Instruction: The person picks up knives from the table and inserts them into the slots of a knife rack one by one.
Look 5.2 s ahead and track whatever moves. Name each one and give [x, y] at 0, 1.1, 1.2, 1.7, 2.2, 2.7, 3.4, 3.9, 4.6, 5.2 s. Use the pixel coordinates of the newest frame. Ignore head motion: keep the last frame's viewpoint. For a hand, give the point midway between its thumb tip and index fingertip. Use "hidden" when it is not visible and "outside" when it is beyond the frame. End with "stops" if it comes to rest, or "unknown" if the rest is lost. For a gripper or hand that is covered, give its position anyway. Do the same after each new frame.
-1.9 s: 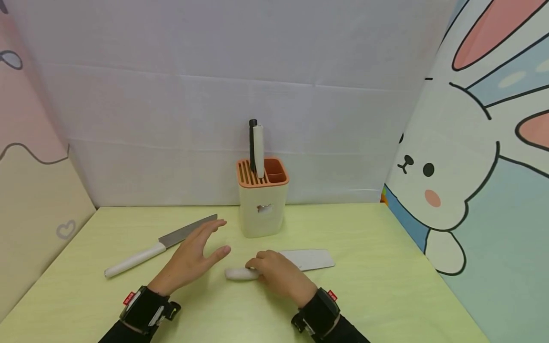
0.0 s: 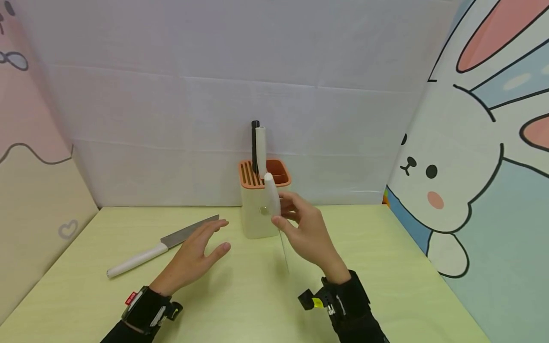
white cleaver with white handle: [278, 221] [281, 219] [281, 219] [280, 219] [278, 220] [279, 216] [279, 216] [279, 216] [280, 216] [276, 208]
left hand: [227, 234] [228, 235] [229, 235] [242, 221] [263, 192] [284, 173] [289, 171] [289, 177] [289, 178] [283, 169]
right hand: [271, 207] [281, 202] [280, 202] [280, 202] [278, 203] [277, 201] stops

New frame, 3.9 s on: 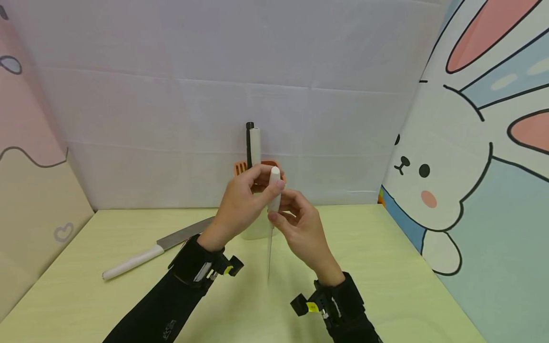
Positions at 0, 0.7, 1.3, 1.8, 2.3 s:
white cleaver with white handle: [272, 220] [272, 220] [269, 212] [257, 179] [249, 148]
left hand: [281, 181] [281, 182] [275, 173] [263, 141] [256, 111]
right hand: [270, 205] [272, 206] [273, 202] [293, 209] [311, 213]

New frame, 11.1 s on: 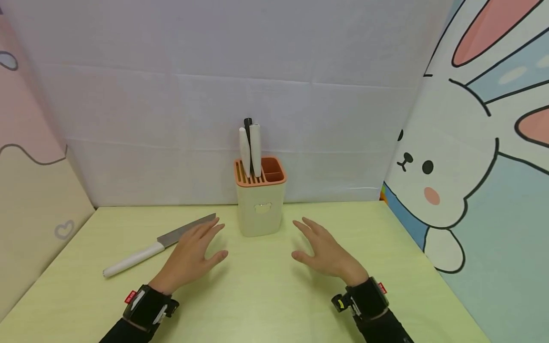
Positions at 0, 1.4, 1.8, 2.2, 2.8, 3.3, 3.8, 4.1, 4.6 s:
steel-bladed knife with white handle: [162, 242] [162, 242] [162, 242] [163, 242] [163, 242] [165, 244] [172, 247] [175, 250] [181, 253]
left hand: [224, 239] [178, 238] [164, 241] [153, 250] [150, 255] [152, 256] [158, 259] [160, 261] [166, 264]

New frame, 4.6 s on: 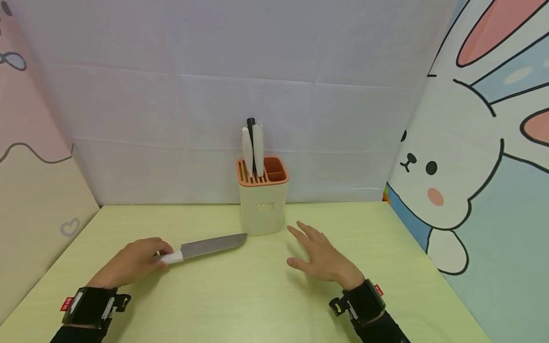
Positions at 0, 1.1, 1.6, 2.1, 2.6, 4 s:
steel-bladed knife with white handle: [184, 252] [211, 252] [223, 251] [233, 251] [254, 251] [277, 256]
left hand: [169, 262] [196, 263] [209, 260] [219, 260] [240, 259] [264, 263]

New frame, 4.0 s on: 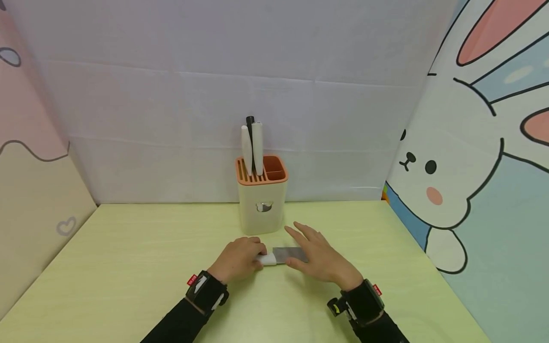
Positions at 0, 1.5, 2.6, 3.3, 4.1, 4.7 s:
steel-bladed knife with white handle: [276, 255] [275, 255] [279, 256] [279, 252] [272, 225] [271, 211]
left hand: [263, 262] [240, 235] [220, 230] stops

